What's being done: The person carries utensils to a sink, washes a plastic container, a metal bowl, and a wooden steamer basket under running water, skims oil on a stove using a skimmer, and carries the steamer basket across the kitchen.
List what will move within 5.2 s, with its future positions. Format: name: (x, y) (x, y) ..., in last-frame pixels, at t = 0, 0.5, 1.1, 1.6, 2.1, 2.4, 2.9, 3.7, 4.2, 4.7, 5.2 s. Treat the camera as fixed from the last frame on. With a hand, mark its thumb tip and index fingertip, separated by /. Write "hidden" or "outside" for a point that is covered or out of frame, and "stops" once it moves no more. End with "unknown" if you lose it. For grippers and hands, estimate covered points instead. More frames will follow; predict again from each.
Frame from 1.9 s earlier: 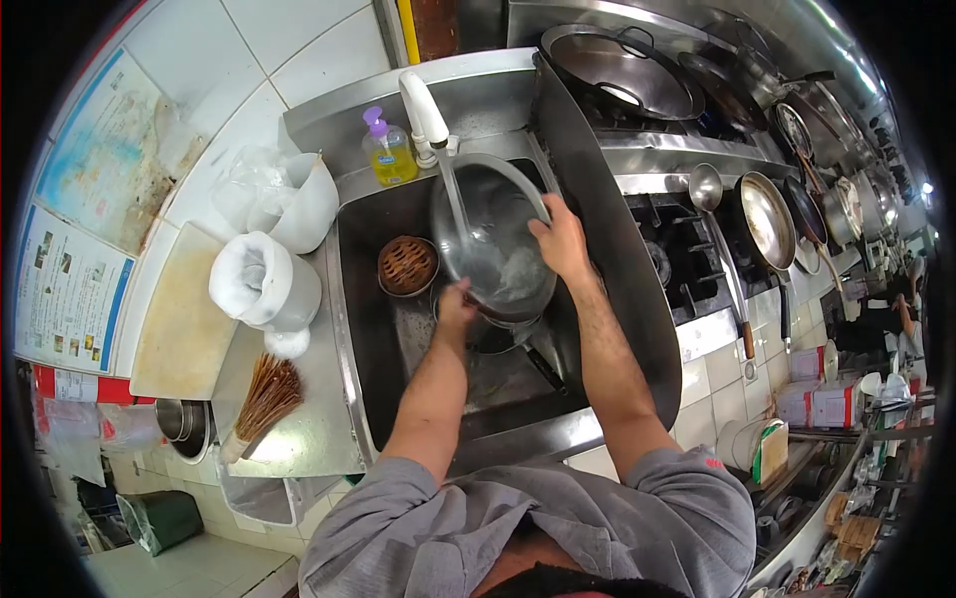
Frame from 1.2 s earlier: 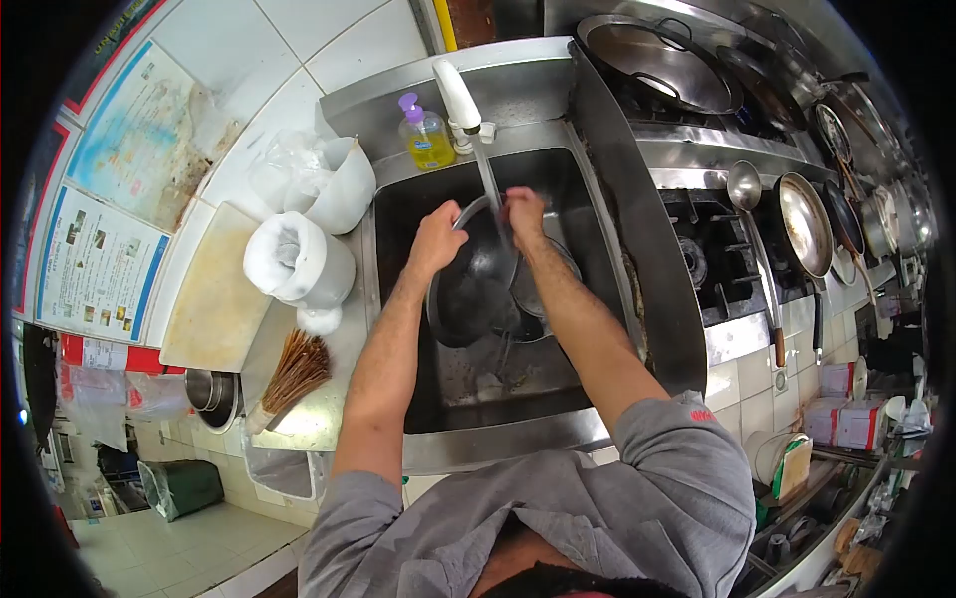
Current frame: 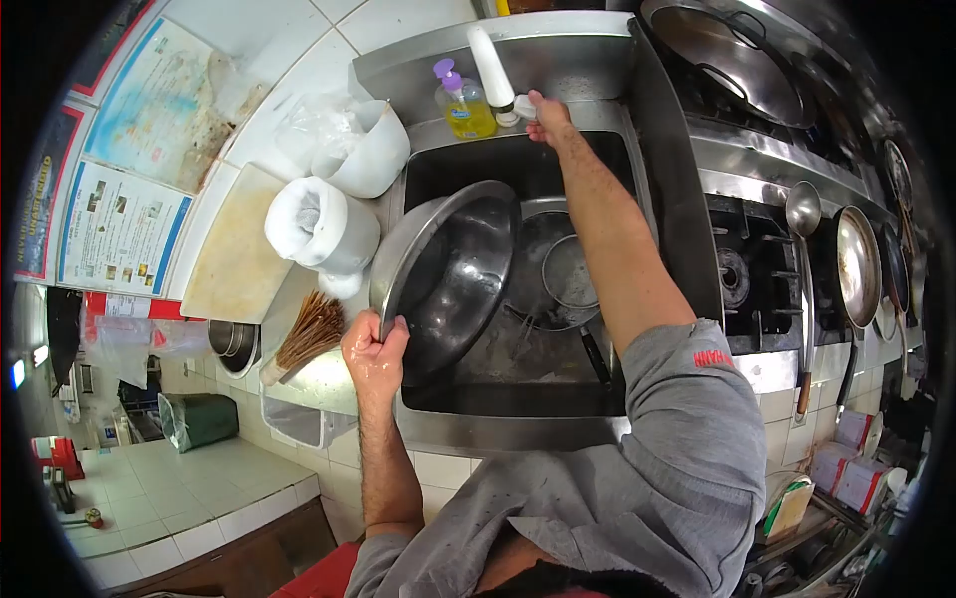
large steel mixing bowl: (445, 281) (493, 377) (535, 536) (795, 558) (825, 514) (843, 499) (878, 466) (901, 420) (892, 403) (886, 406) (889, 425)
white tap handle: (526, 108) (587, 157) hidden hidden hidden hidden hidden hidden hidden hidden hidden
left hand: (401, 320)/(381, 342) (431, 422)/(419, 429) (421, 576)/(403, 568) (762, 589)/(760, 585) (824, 511)/(827, 507) (845, 486)/(844, 481) (874, 458)/(871, 453) (898, 412)/(897, 407) (895, 400)/(895, 396) (891, 401)/(891, 397) (889, 418)/(889, 415)
right hand: (529, 99)/(529, 108) (568, 326)/(574, 310) (665, 540)/(668, 531) (746, 581)/(741, 569) (797, 536)/(796, 530) (817, 524)/(817, 521) (867, 490)/(867, 489) (895, 442)/(893, 442) (885, 437)/(882, 438) (875, 435)/(871, 438) (895, 440)/(893, 442)

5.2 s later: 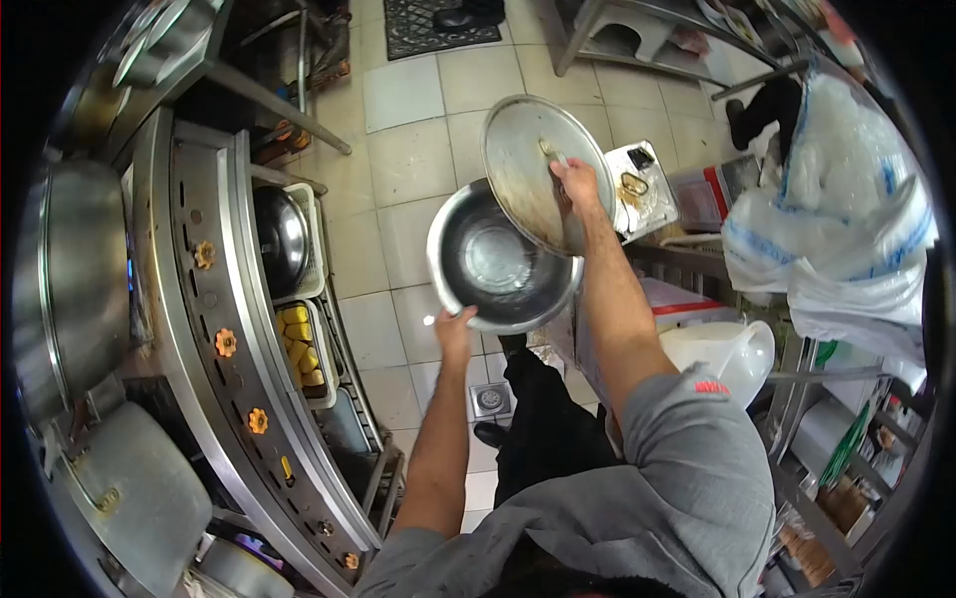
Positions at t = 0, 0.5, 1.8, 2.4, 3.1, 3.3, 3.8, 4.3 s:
round metal lid with handle: (545, 173) (547, 226) hidden (508, 545) stops
left hand: (474, 311)/(466, 305) (490, 353)/(480, 340) outside outside outside outside outside outside
right hand: (554, 165)/(559, 166) (546, 234)/(556, 224) outside outside outside outside outside outside

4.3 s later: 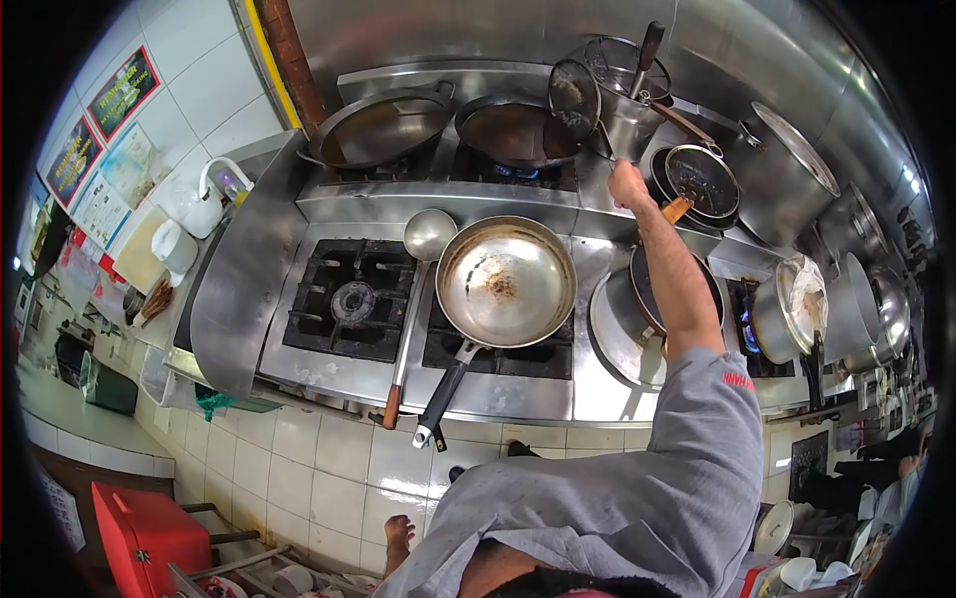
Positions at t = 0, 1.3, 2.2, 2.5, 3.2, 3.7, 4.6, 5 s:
fine mesh skimmer with metal handle: (574, 99) (544, 91) (515, 130) (508, 127) (567, 92) (522, 129) (556, 90) (569, 112)
right hand: (611, 178)/(614, 178) (579, 182)/(582, 178) (580, 180)/(582, 180) (571, 189)/(574, 192) (618, 177)/(620, 170) (587, 176)/(592, 182) (598, 187)/(599, 180) (621, 179)/(624, 188)

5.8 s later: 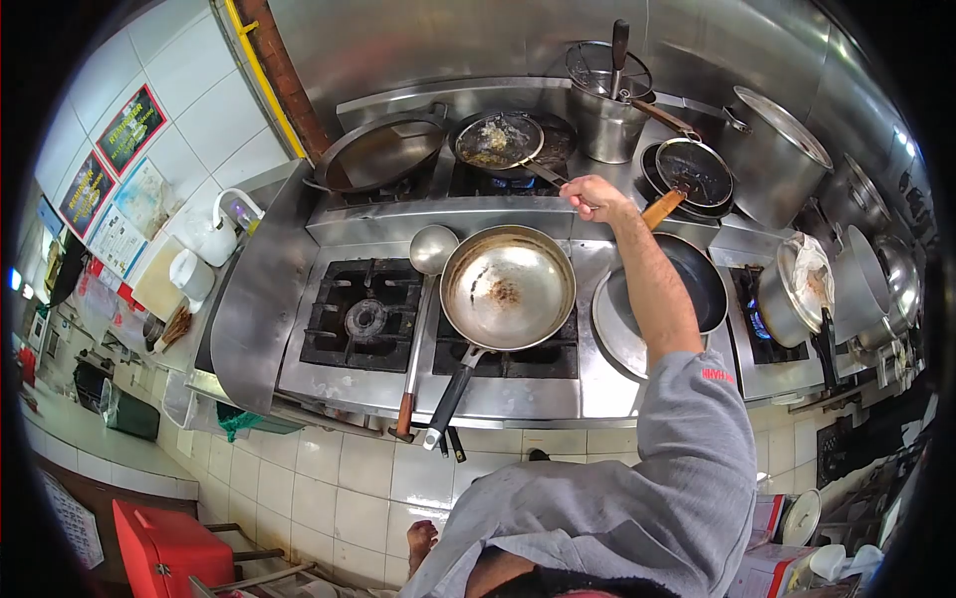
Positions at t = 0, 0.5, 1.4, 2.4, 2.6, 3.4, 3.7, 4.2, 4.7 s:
fine mesh skimmer with metal handle: (499, 141) (513, 133) (685, 167) stops
bamboo wok brush: (175, 327) (175, 327) (175, 327) (175, 327) (175, 327) (175, 327) (173, 328) (136, 283) (177, 210)
left hand: (429, 525)/(430, 520) (433, 522)/(433, 518) (444, 507)/(444, 502) (294, 542)/(298, 542) (275, 535)/(276, 532) (174, 403)/(172, 398) (156, 344)/(151, 329) (135, 290)/(132, 284) (173, 214)/(170, 210)
right hand: (564, 193)/(566, 194) (560, 205)/(565, 204) (698, 237)/(699, 238) (233, 254)/(231, 255) (176, 264)/(178, 255) (174, 263)/(180, 256) (183, 271)/(190, 263) stops

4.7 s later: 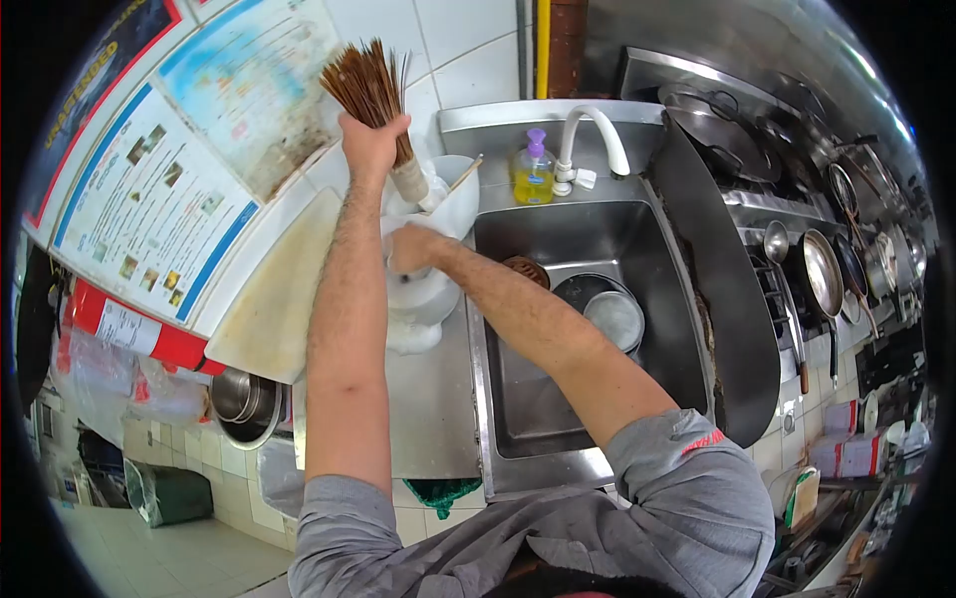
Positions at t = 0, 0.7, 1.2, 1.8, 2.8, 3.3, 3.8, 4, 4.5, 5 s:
bamboo wok brush: (379, 120) (374, 178) stops
soapy dark scouring pad: (402, 265) (447, 191) (659, 350) (653, 372) (659, 373) (630, 331) (597, 288) (635, 285) (610, 248) (619, 270)
small bamboo steamer basket: (524, 272) (524, 272) (524, 272) (524, 272) (525, 278) (588, 265) (595, 236) (593, 231) (601, 256) (593, 250)
left hand: (401, 119)/(361, 115) (505, 334)/(496, 323) (580, 250)/(568, 242) (594, 162)/(588, 175) (522, 274)/(505, 267) (589, 243)/(573, 245) (609, 237)/(590, 233) (596, 218)/(583, 218) (605, 249)/(599, 250) (599, 231)/(600, 239)
right hand: (399, 259)/(397, 250) (453, 197)/(468, 161) (663, 346)/(665, 333) (659, 370)/(665, 356) (661, 368)/(666, 349) (600, 247)/(601, 245) (606, 258)/(605, 257) (646, 265)/(642, 258) (623, 246)/(618, 236) (627, 257)/(616, 248)

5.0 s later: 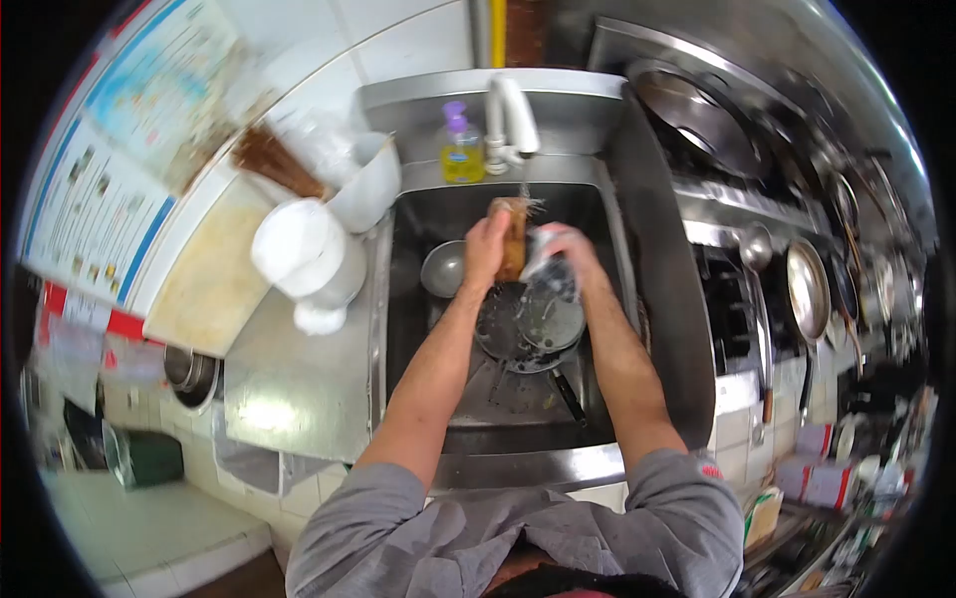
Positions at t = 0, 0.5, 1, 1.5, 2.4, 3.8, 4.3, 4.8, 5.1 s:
soapy dark scouring pad: (547, 262) (314, 214) (292, 236) stops
small bamboo steamer basket: (509, 238) (513, 255) (528, 228) (525, 244) (516, 271) (541, 248) (515, 272) (528, 261) (534, 238)
left hand: (509, 217)/(514, 226) (519, 269)/(508, 259) (535, 236)/(535, 224) (530, 230)/(521, 234) (523, 236)/(520, 213) (528, 230)/(537, 232) (510, 238)/(514, 224) (526, 246)/(512, 218) (516, 249)/(527, 222)
right hand: (544, 248)/(535, 238) (318, 184)/(324, 167) (531, 160)/(535, 151) (517, 158)/(530, 148) (527, 243)/(527, 220) (531, 261)/(557, 240) (529, 239)/(519, 224) (520, 236)/(514, 228) (540, 204)/(534, 187)

